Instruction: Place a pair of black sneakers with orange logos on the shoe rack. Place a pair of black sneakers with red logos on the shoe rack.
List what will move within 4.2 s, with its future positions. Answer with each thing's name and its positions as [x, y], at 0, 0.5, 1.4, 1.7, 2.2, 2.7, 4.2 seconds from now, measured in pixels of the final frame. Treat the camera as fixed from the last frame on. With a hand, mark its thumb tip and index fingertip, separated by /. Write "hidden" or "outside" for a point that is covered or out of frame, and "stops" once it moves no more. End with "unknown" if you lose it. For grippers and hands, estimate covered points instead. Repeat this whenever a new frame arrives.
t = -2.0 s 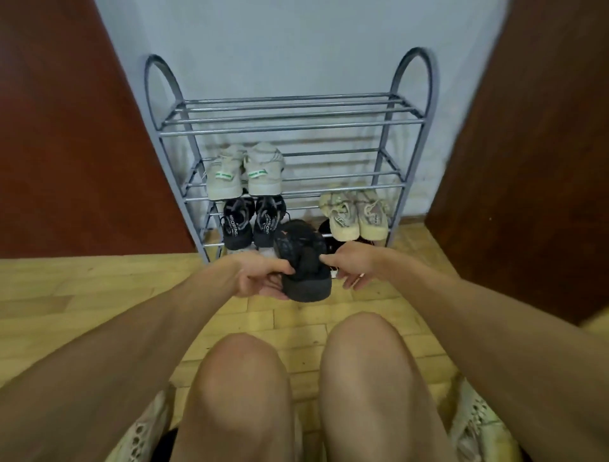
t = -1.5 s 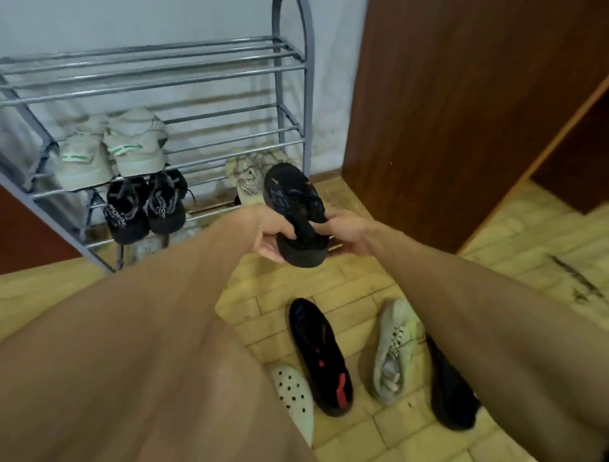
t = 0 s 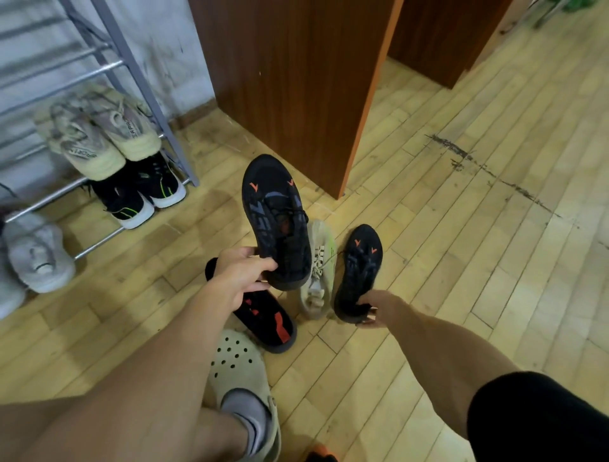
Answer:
black sneaker with orange logos: [276, 221] [220, 198] outside [6, 75] [7, 69] outside outside
black sneaker with orange logos: [358, 272] [301, 216] [42, 36] [35, 28] [50, 37] [60, 35] [60, 35]
black sneaker with red heel tab: [257, 311] [257, 311] [257, 311] [257, 311] [257, 311] [257, 311] outside
left hand: [276, 268]/[269, 254] [216, 240]/[205, 228] outside outside outside [173, 185]/[179, 184] outside
right hand: [359, 308]/[362, 303] [336, 248]/[335, 226] [97, 75]/[101, 68] [71, 51]/[81, 44] [65, 43]/[90, 49] [214, 182]/[218, 178] [1, 84]/outside

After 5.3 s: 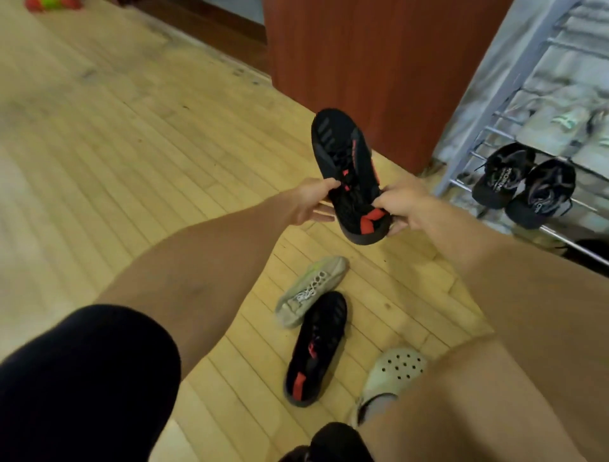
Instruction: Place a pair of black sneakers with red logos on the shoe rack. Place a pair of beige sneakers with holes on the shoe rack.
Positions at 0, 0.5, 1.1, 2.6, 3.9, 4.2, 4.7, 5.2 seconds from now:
black sneaker with red heel tab: [349, 176] [356, 256] [367, 260] outside outside stops
black sneaker with red heel tab: [316, 349] [317, 345] [327, 348] outside outside stops
left hand: [339, 183]/[343, 193] [297, 347]/[298, 355] [306, 374]/[306, 369] [589, 71]/[588, 54] outside [461, 161]/[459, 164] [337, 263]/[336, 258] [303, 304]/[295, 304]
right hand: [370, 208]/[371, 210] [376, 284]/[380, 278] [385, 288]/[383, 282] outside outside [478, 193]/[463, 173] [405, 282]/[399, 261] [400, 293]/[387, 278]

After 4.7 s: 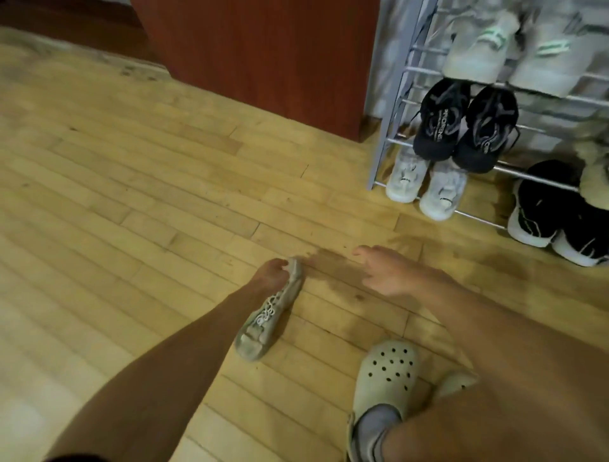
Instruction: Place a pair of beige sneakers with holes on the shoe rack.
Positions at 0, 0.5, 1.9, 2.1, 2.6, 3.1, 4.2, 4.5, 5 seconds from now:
beige sneaker with green stripe: [269, 310] [277, 312] outside outside outside outside hidden hidden outside
left hand: [285, 274]/[285, 266] [265, 326]/[257, 328] outside outside outside outside unknown
right hand: [365, 276]/[354, 251] [363, 289]/[346, 273] outside outside outside outside unknown

